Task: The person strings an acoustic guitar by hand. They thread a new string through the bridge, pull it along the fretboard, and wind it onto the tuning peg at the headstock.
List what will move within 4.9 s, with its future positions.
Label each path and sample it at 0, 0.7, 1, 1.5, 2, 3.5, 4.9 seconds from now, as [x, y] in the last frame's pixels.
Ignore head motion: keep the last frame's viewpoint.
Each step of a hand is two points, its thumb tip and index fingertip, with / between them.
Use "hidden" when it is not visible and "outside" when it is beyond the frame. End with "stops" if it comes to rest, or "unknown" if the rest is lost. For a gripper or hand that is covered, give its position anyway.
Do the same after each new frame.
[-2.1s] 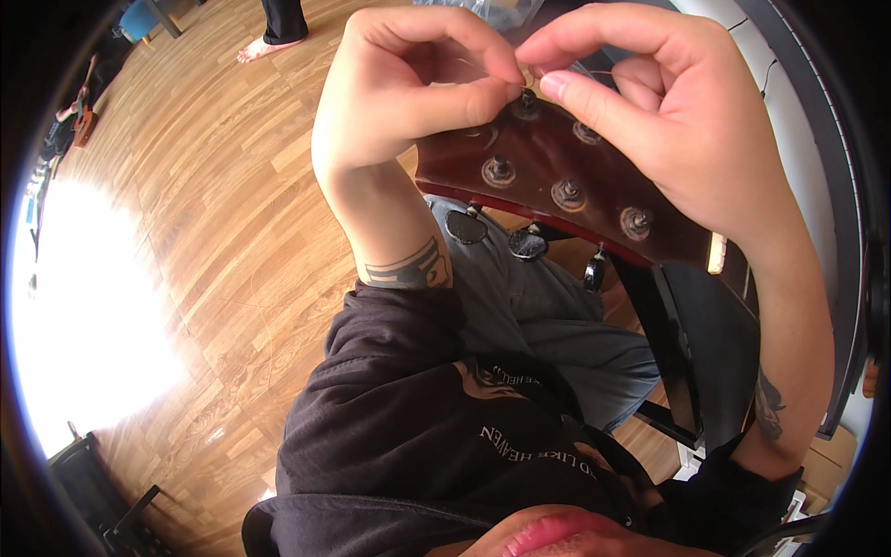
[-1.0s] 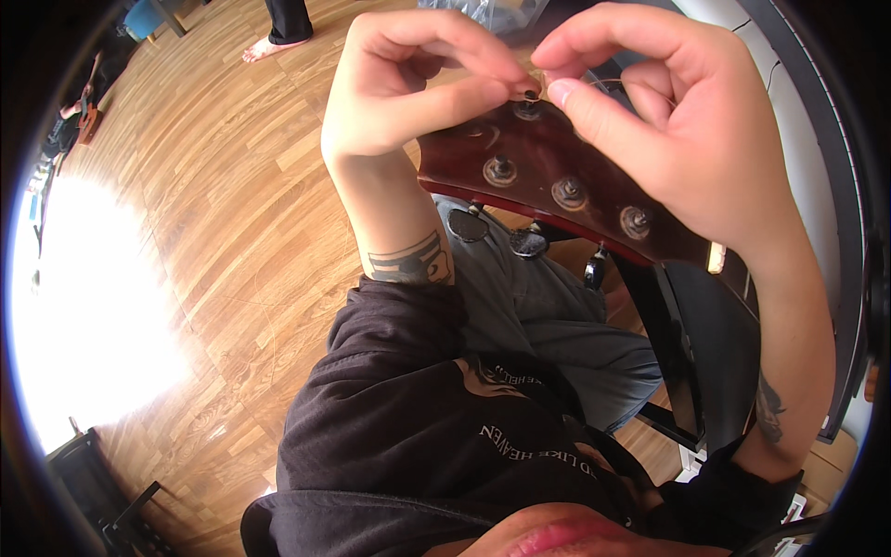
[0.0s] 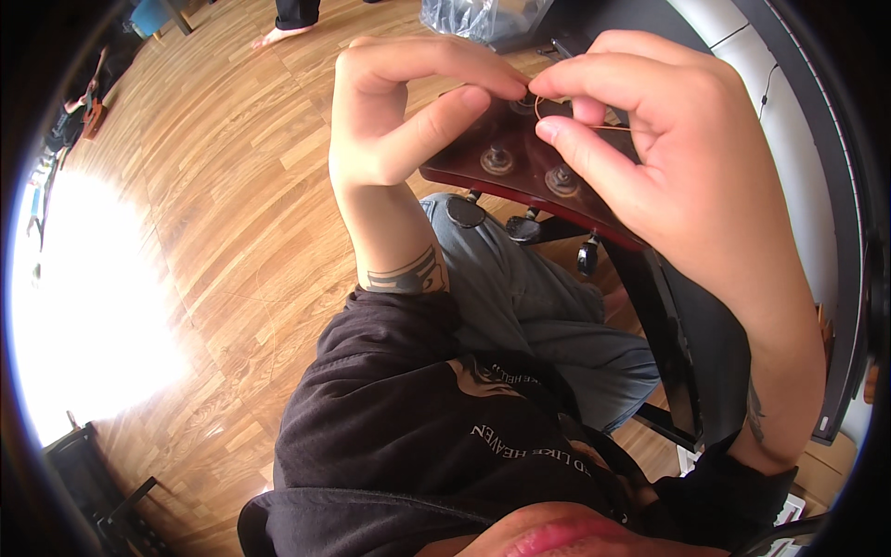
acoustic guitar with dark red headstock: [550, 159] [558, 156] [560, 157] [561, 153] stops
bronze guitar string: [539, 111] [556, 98] [531, 83] [533, 84] [551, 89] [536, 101] [555, 94]
left hand: [472, 101]/[507, 88] [497, 102]/[508, 81] [497, 97]/[516, 85] [508, 99]/[517, 78] [493, 110]/[526, 84] [500, 75]/[497, 60] [507, 107]/[528, 79]
right hand: [569, 126]/[556, 92] [560, 111]/[550, 83] [553, 93]/[540, 67] [546, 70]/[533, 63] [567, 81]/[558, 78] [558, 120]/[551, 108] [566, 119]/[565, 95]

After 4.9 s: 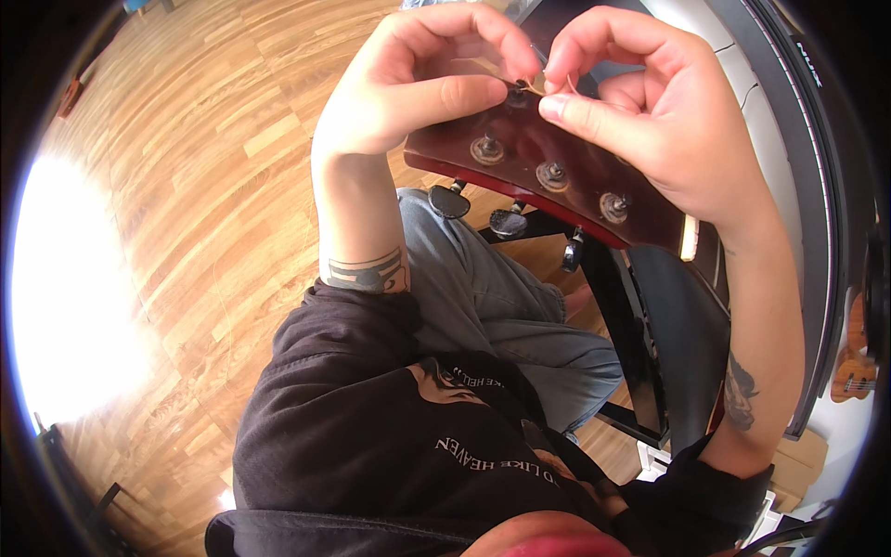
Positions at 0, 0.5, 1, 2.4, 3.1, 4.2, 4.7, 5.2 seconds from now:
acoustic guitar with dark red headstock: [550, 150] [545, 147] [549, 148] [526, 144] [523, 171] [518, 157] stops
bronze guitar string: [543, 89] [526, 80] [547, 72] [535, 106] [538, 124] [531, 112] stops
left hand: [491, 99]/[516, 72] [485, 81]/[506, 67] [482, 83]/[510, 65] [467, 79]/[489, 68] [497, 83]/[525, 101] [460, 78]/[502, 88] [474, 80]/[506, 89] [456, 77]/[510, 88]
right hand: [553, 114]/[554, 90] [547, 82]/[546, 75] [560, 77]/[564, 80] [578, 129]/[585, 125] [589, 147]/[588, 142] [588, 143]/[581, 141] [584, 148]/[574, 142] [585, 145]/[572, 141]

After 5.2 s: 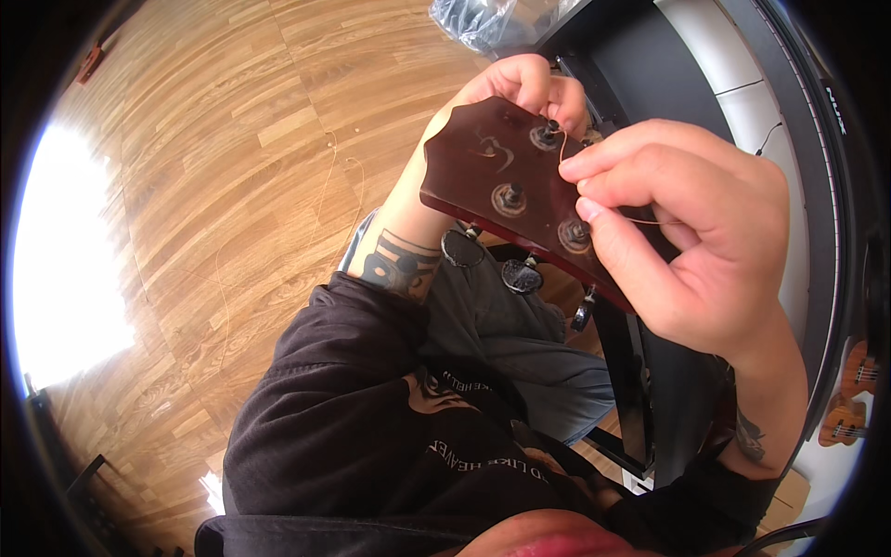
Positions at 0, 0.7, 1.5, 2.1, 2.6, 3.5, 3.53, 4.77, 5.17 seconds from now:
left hand: [491, 102]/[545, 119] [509, 103]/[543, 123] [500, 105]/[541, 121] [466, 105]/[526, 117] [514, 110]/[560, 119] [513, 98]/[559, 119] [510, 98]/[556, 119] [534, 103]/[552, 120] [519, 111]/[544, 121]
right hand: [617, 196]/[606, 193] [628, 205]/[617, 198] [627, 202]/[607, 189] [622, 205]/[606, 196] [616, 199]/[599, 190] [622, 200]/[602, 188] [621, 200]/[601, 188] [632, 205]/[599, 179] [629, 200]/[594, 179]

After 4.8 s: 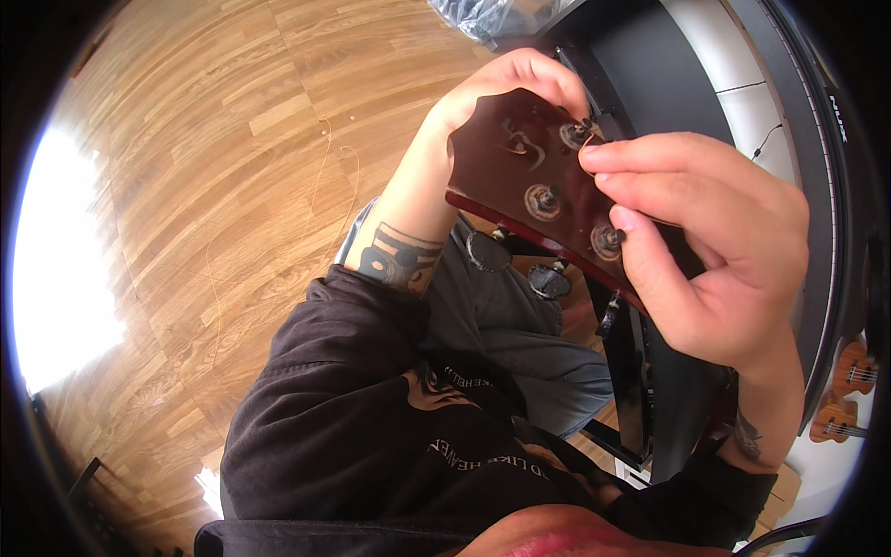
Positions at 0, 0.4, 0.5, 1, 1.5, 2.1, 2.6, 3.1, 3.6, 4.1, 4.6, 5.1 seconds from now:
left hand: [556, 98]/[568, 114] [539, 105]/[559, 116] [525, 104]/[554, 121] [510, 103]/[567, 117] [509, 87]/[566, 112] [536, 95]/[557, 121] [522, 99]/[556, 112] [505, 101]/[564, 116] [513, 104]/[545, 109] [512, 101]/[561, 119] [494, 100]/[526, 126] [487, 94]/[549, 104]

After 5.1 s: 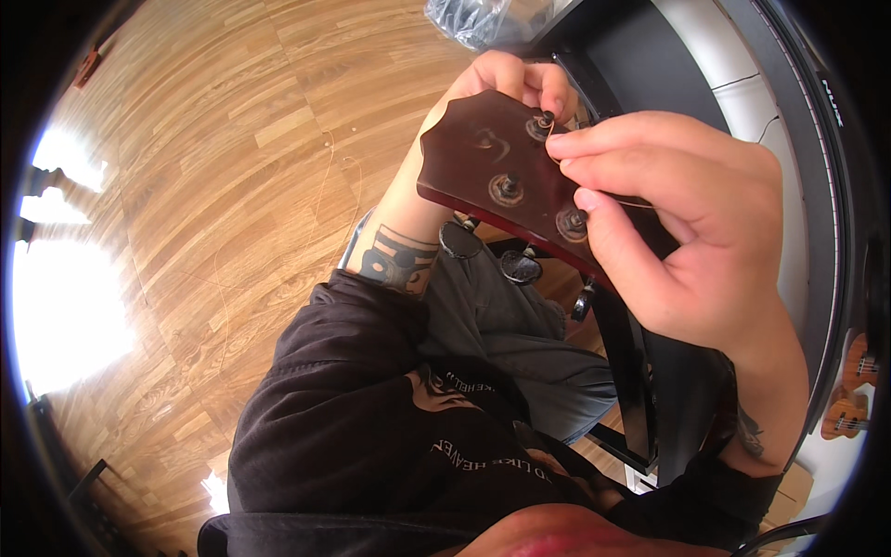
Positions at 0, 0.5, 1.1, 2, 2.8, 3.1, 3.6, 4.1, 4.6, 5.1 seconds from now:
bronze guitar string: [550, 132] [553, 132] [551, 134] [554, 131] [553, 132] [553, 133] [554, 146] [557, 153] [564, 163] [570, 162]
left hand: [467, 97]/[528, 103] [498, 100]/[535, 113] [486, 103]/[530, 120] [485, 108]/[545, 111] [500, 98]/[545, 108] [490, 93]/[520, 113] [476, 103]/[541, 108] [480, 102]/[541, 110] [514, 104]/[553, 115] [520, 103]/[551, 112]
right hand: [618, 187]/[588, 168] [620, 184]/[591, 169] [615, 186]/[586, 169] [614, 185]/[586, 169] [617, 185]/[589, 168] [616, 185]/[589, 168] [615, 181]/[590, 162] [604, 188]/[586, 175] [610, 188]/[628, 198] [608, 199]/[627, 219]

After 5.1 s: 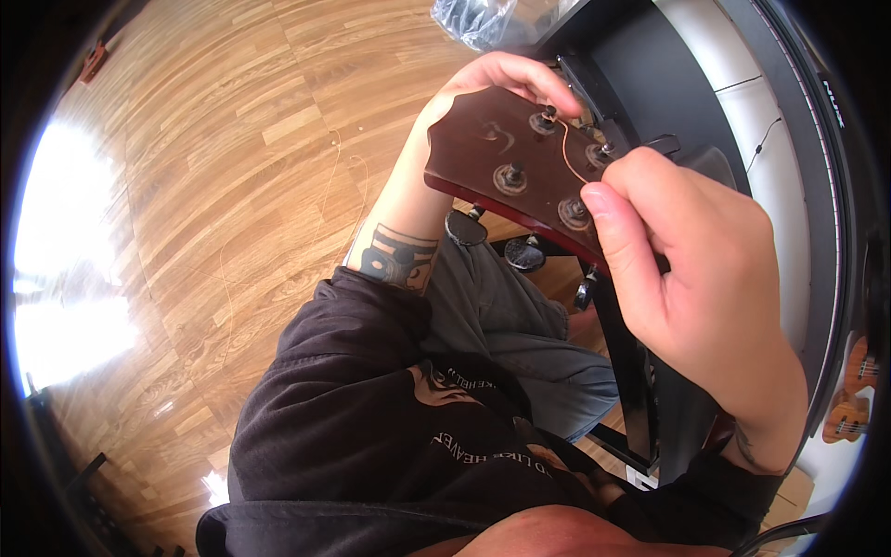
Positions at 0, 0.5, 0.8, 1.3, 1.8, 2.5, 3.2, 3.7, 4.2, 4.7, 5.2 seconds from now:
acoustic guitar with dark red headstock: [547, 175] [546, 177] [542, 175] [542, 175] [537, 174] [525, 169] [528, 167] [532, 167] [541, 169] stops
left hand: [518, 101]/[550, 111] [504, 97]/[541, 116] [523, 102]/[542, 123] [516, 104]/[543, 120] [499, 103]/[534, 112] [473, 79]/[531, 111] [469, 88]/[518, 97] [502, 94]/[514, 93] [520, 97]/[514, 109] [521, 105]/[530, 107] [529, 113]/[539, 116]
right hand: [604, 192]/[622, 211] [608, 220]/[629, 241] [608, 225]/[632, 246] [605, 230]/[632, 257] [599, 225]/[631, 256] [594, 226]/[625, 251] [596, 227]/[628, 250] [596, 222]/[633, 252] [599, 215]/[632, 242] [601, 210]/[635, 241] [601, 218]/[633, 250]

